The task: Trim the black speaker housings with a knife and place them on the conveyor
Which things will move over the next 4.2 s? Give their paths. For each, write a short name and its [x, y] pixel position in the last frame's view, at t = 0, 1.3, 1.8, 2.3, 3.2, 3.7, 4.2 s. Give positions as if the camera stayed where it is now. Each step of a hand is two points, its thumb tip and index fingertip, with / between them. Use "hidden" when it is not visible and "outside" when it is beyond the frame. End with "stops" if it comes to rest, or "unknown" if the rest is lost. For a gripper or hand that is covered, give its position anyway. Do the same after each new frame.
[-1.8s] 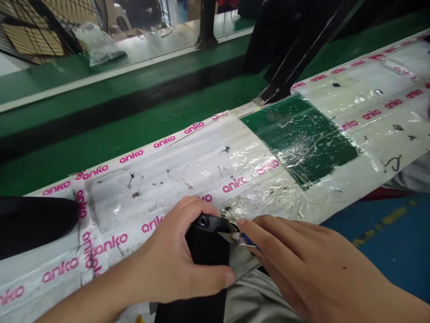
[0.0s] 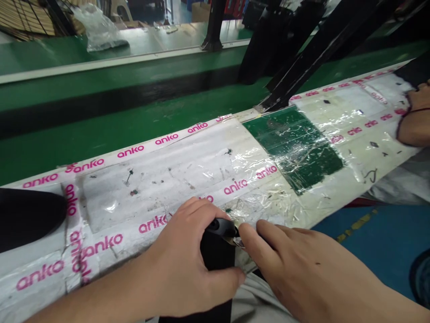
blue utility knife: [240, 242] [239, 242] [236, 236] [235, 230] [234, 235] [250, 233] hidden
black speaker housing: [208, 267] [210, 284] [214, 282] [215, 312] [215, 296] [224, 276] [217, 302]
left hand: [229, 266]/[229, 237] [235, 260]/[229, 237] [236, 257]/[230, 236] [241, 255]/[231, 234] [242, 259]/[233, 235] [233, 254]/[233, 228] [236, 255]/[231, 234]
right hand: [281, 263]/[243, 234] [268, 251]/[239, 236] [266, 254]/[238, 233] [265, 244]/[255, 240] [259, 247]/[237, 231] [261, 253]/[234, 232] [260, 244]/[240, 236]

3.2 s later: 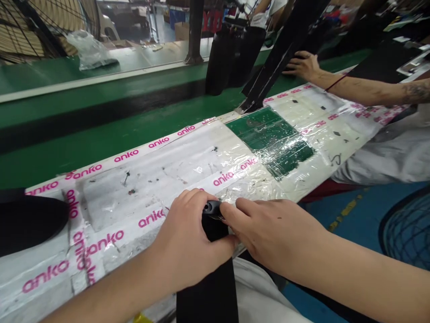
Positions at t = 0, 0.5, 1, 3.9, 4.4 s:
blue utility knife: [224, 218] [237, 214] hidden [230, 232] [226, 231]
black speaker housing: [208, 265] [215, 249] [210, 270] [196, 255] [198, 253]
left hand: [229, 233]/[220, 214] [222, 231]/[220, 210] [225, 231]/[219, 215] [220, 262]/[200, 219] [216, 264]/[206, 217]
right hand: [245, 225]/[226, 214] [248, 230]/[224, 215] [245, 222]/[229, 217] [247, 237]/[219, 226] [254, 240]/[222, 222]

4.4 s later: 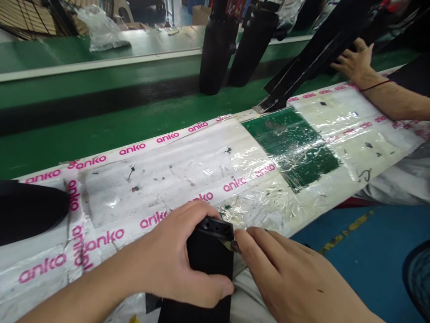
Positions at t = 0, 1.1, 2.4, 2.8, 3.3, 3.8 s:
blue utility knife: [236, 246] hidden [248, 249] [245, 246] hidden hidden
black speaker housing: [204, 271] [212, 288] [217, 277] [217, 274] [220, 288] [215, 304]
left hand: [224, 288]/[215, 228] [231, 281]/[223, 225] [240, 294]/[223, 230] [239, 292]/[227, 228] [245, 281]/[225, 239] [236, 273]/[210, 244]

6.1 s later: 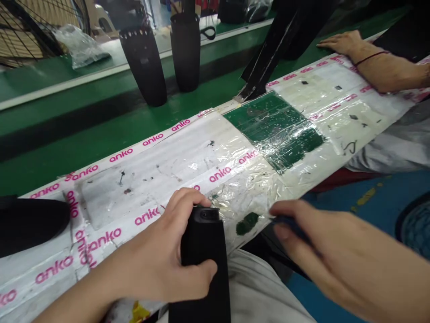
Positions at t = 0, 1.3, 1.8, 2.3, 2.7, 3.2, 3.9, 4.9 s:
blue utility knife: [290, 226] [231, 231] [247, 235] [247, 228] [229, 229] [227, 229] [228, 231] [293, 197]
black speaker housing: [202, 267] [210, 253] [215, 254] [209, 257] [207, 258] [206, 256] [205, 247] [203, 270]
left hand: [210, 263]/[208, 213] [217, 270]/[218, 216] [228, 273]/[228, 221] [220, 263]/[214, 219] [221, 263]/[211, 219] [220, 263]/[211, 219] [219, 266]/[215, 218] [220, 248]/[206, 216]
right hand: [280, 224]/[262, 222] [257, 244]/[232, 224] [282, 246]/[257, 238] [268, 234]/[244, 228] [262, 237]/[228, 224] [263, 243]/[229, 228] [260, 241]/[232, 228] [288, 199]/[274, 203]

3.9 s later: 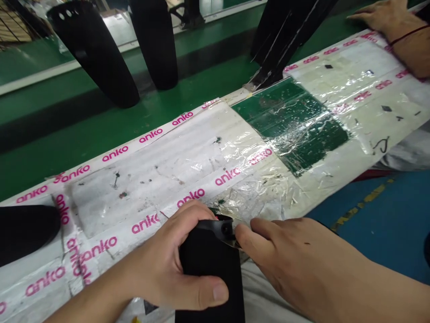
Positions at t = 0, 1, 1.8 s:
blue utility knife: [235, 243] [382, 253] [319, 318]
black speaker housing: [210, 274] [209, 311] [246, 283]
left hand: [228, 301]/[222, 236] [229, 278]/[211, 232] [236, 295]/[214, 211]
right hand: [272, 256]/[240, 242] [312, 214]/[293, 217] [273, 247]/[253, 223]

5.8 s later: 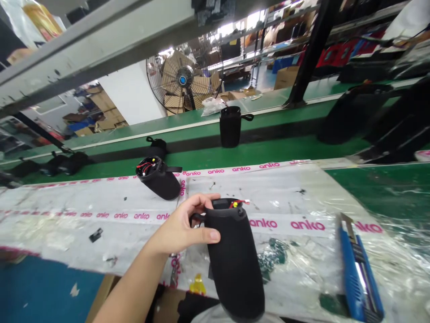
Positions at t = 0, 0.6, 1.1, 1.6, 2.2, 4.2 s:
blue utility knife: [359, 267] [359, 267] [359, 267] [354, 264] [353, 262] [292, 285]
black speaker housing: [234, 258] [252, 254] [245, 246] [230, 242] [265, 246] [244, 261]
left hand: [224, 235]/[207, 214] [256, 220]/[243, 205] [238, 228]/[240, 212] [209, 216]/[222, 197] [273, 265]/[262, 210] [253, 268]/[252, 230]

